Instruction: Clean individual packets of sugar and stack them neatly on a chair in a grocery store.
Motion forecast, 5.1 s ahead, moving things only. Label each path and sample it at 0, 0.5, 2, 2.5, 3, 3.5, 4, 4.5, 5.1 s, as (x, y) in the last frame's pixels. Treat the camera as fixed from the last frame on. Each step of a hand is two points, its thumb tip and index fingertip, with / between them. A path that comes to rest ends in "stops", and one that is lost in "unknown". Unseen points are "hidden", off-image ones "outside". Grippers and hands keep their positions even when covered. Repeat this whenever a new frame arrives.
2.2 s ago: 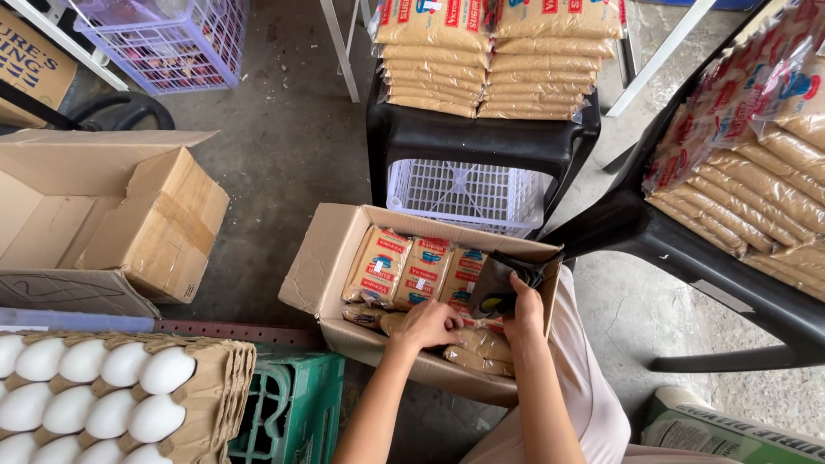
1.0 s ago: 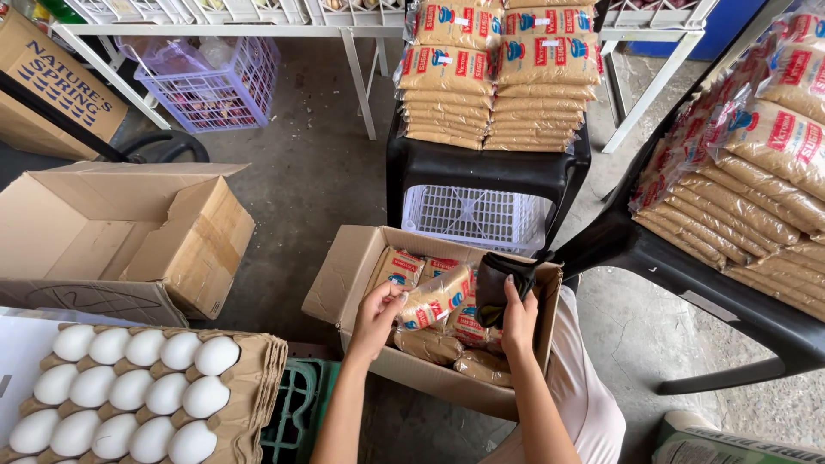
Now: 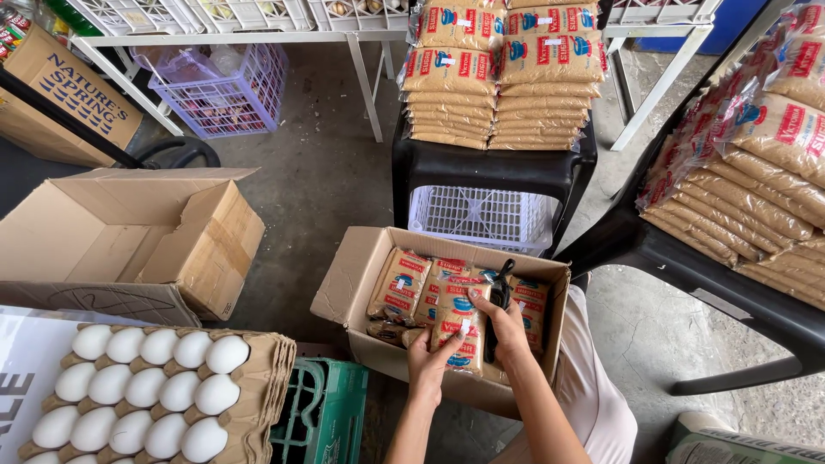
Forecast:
gray and yellow cleaning cloth: (498, 291) (492, 289) (440, 309) (484, 282) (440, 305) (439, 292) (420, 295) (397, 301) (444, 288)
brown sugar packet: (459, 325) (459, 331) (401, 259) (448, 289) (420, 292) (417, 326) (416, 330) (402, 285) (393, 277)
left hand: (461, 333)/(455, 325) (464, 334)/(467, 319) (407, 252)/(404, 245) (448, 292)/(439, 278) (421, 280)/(419, 267) (398, 308)/(419, 301) (396, 304)/(422, 290) (368, 280)/(401, 269) (368, 279)/(390, 258)
right hand: (474, 296)/(474, 293) (467, 300)/(480, 299) (457, 294)/(442, 293) (478, 287)/(467, 279) (425, 316)/(435, 293) (461, 287)/(471, 264) (425, 312)/(423, 277) (409, 343)/(392, 312) (452, 305)/(447, 287)

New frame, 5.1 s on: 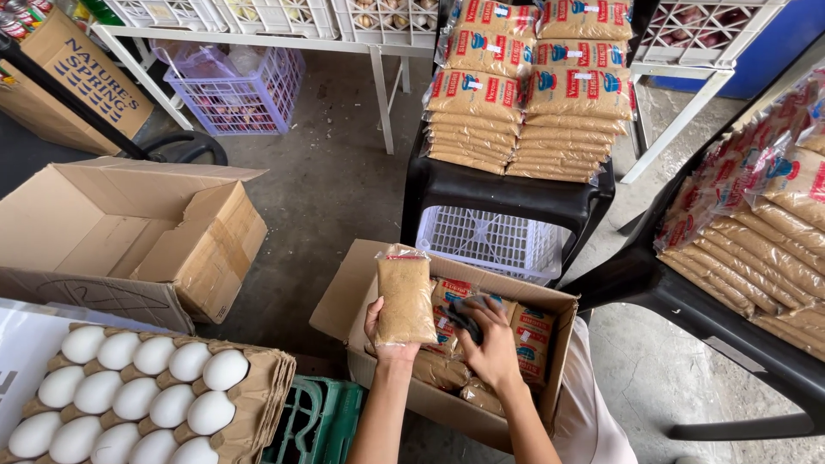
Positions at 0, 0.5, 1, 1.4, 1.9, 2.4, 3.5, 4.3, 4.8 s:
gray and yellow cleaning cloth: (467, 320) (475, 317) (485, 315) (485, 315) (485, 315) (485, 315) (485, 315) (485, 315) (465, 325)
brown sugar packet: (405, 296) (442, 293) (478, 298) (490, 282) (541, 210) (601, 29) (598, 37) (583, 47) hidden
left hand: (380, 297)/(403, 277) (413, 283)/(438, 267) (447, 303)/(453, 293) (463, 286)/(466, 278) (517, 207)/(515, 203) (567, 18)/(558, 25) (561, 37)/(559, 17) (449, 275)/(453, 261) (452, 322)/(438, 312)
right hand: (464, 331)/(460, 311) (448, 327)/(454, 287) (521, 283)/(511, 276) (506, 284)/(507, 278) (578, 206)/(567, 202) (649, 16)/(655, 13) (636, 31)/(644, 28) (535, 259)/(532, 251) (467, 337)/(464, 321)

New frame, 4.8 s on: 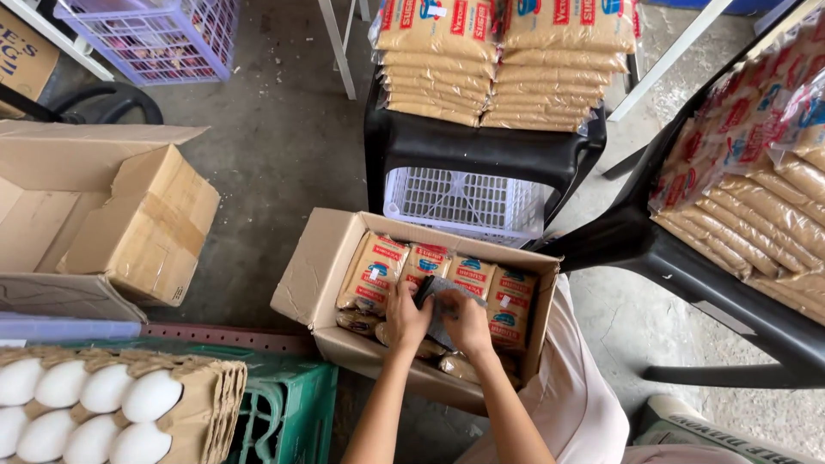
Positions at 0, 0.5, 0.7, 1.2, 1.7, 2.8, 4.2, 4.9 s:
gray and yellow cleaning cloth: (442, 307) (446, 303) (459, 292) (483, 280) (492, 274) (495, 274) (457, 393) (502, 385)
brown sugar packet: (427, 264) (427, 264) (427, 264) (427, 264) (424, 274) (397, 295) (421, 334) (461, 331)
left hand: (430, 297)/(413, 287) (422, 280)/(424, 280) (427, 288)/(420, 260) (453, 286)/(434, 250) (427, 297)/(446, 252) (392, 313)/(378, 274) (413, 345)/(412, 304) (474, 360)/(445, 305)
right hand: (446, 312)/(443, 294) (448, 322)/(460, 275) (480, 298)/(489, 266) (468, 294)/(481, 264) (486, 293)/(486, 258) (500, 272)/(498, 256) (476, 351)/(451, 345) (472, 383)/(481, 358)

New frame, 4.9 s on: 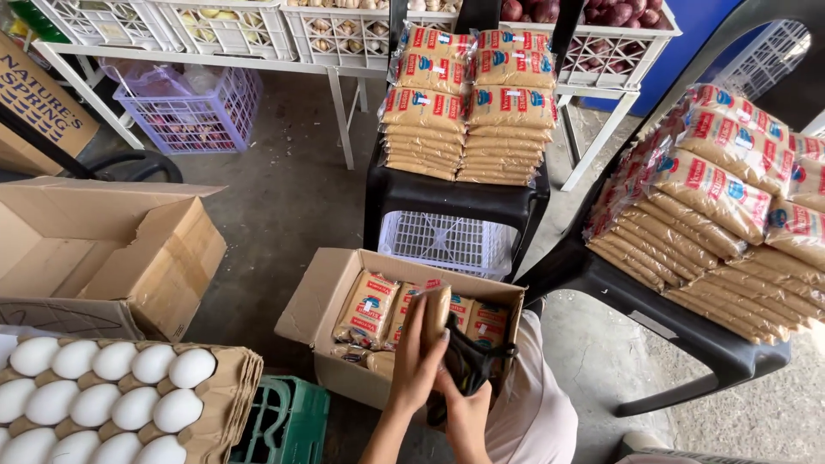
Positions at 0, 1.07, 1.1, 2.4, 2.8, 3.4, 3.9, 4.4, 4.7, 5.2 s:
gray and yellow cleaning cloth: (467, 363) (399, 302) (399, 303) (447, 314) (439, 295) stops
brown sugar packet: (434, 320) (403, 278) (401, 277) (404, 304) (415, 349) (421, 340) (423, 338) (436, 293) (450, 213) (438, 92)
left hand: (443, 334)/(422, 296) (371, 287)/(399, 277) (369, 285)/(398, 275) (380, 303)/(413, 278) (393, 303)/(437, 323) (377, 303)/(405, 312) (401, 339)/(404, 337) (399, 283)/(404, 275) (413, 207)/(414, 200) (404, 86)/(396, 74)
right hand: (444, 368)/(452, 350) (391, 338)/(383, 301) (390, 342)/(381, 304) (450, 309)/(468, 292) (473, 307)/(447, 299) (455, 318)/(447, 316) (459, 319)/(451, 321) (472, 292)/(467, 284) (488, 207)/(487, 194) (471, 88)/(480, 58)

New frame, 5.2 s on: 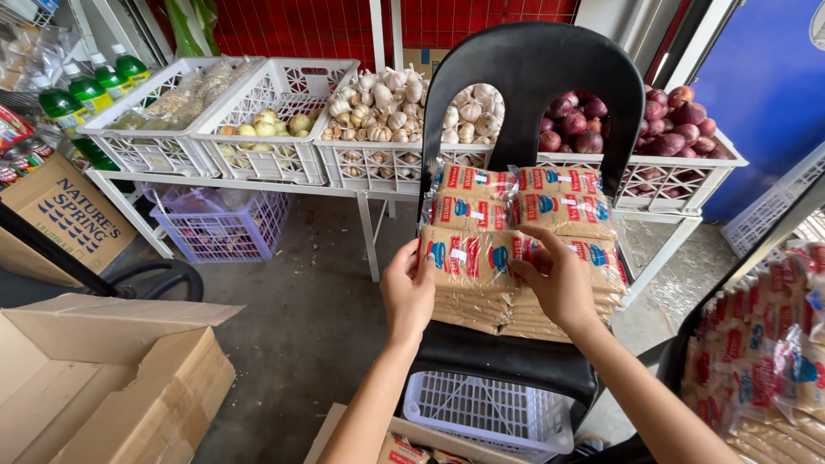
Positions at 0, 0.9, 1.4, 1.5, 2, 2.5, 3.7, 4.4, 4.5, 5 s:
brown sugar packet: (404, 452) (404, 452) (404, 452) (404, 452) (404, 452) (404, 452) (404, 452) outside outside outside
left hand: (431, 258)/(422, 241) (434, 254)/(407, 230) (438, 253)/(419, 232) (436, 253)/(418, 232) (400, 359)/(391, 337) outside outside outside/(397, 449) outside/(395, 452) outside
right hand: (514, 265)/(523, 230) (487, 289)/(494, 246) (489, 289)/(498, 248) (487, 288)/(499, 246) (468, 407)/(473, 360) outside outside outside outside outside

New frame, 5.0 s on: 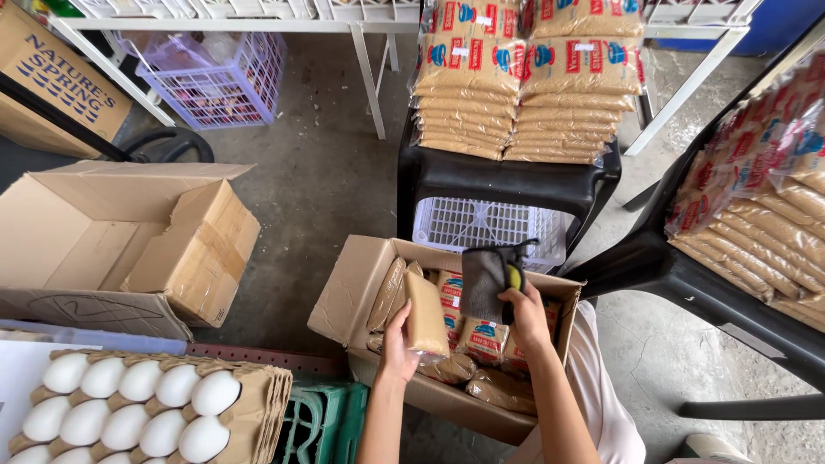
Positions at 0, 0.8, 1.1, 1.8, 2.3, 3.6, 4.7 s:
gray and yellow cleaning cloth: (490, 281) (530, 321) (466, 326) (421, 385) (480, 389) (441, 381) (410, 372)
brown sugar packet: (427, 316) (468, 339) (460, 353) (423, 311) (459, 332) (428, 339) (408, 315)
left hand: (408, 303)/(427, 300) (447, 326)/(466, 307) (437, 325)/(464, 313) (393, 307)/(430, 303) (459, 335)/(448, 297) (396, 334)/(426, 325) (363, 310)/(408, 303)
right hand: (502, 293)/(498, 278) (522, 332)/(531, 280) (467, 344)/(466, 287) (420, 420)/(403, 367) (504, 346)/(462, 335) (467, 394)/(456, 345) (419, 412)/(398, 376)

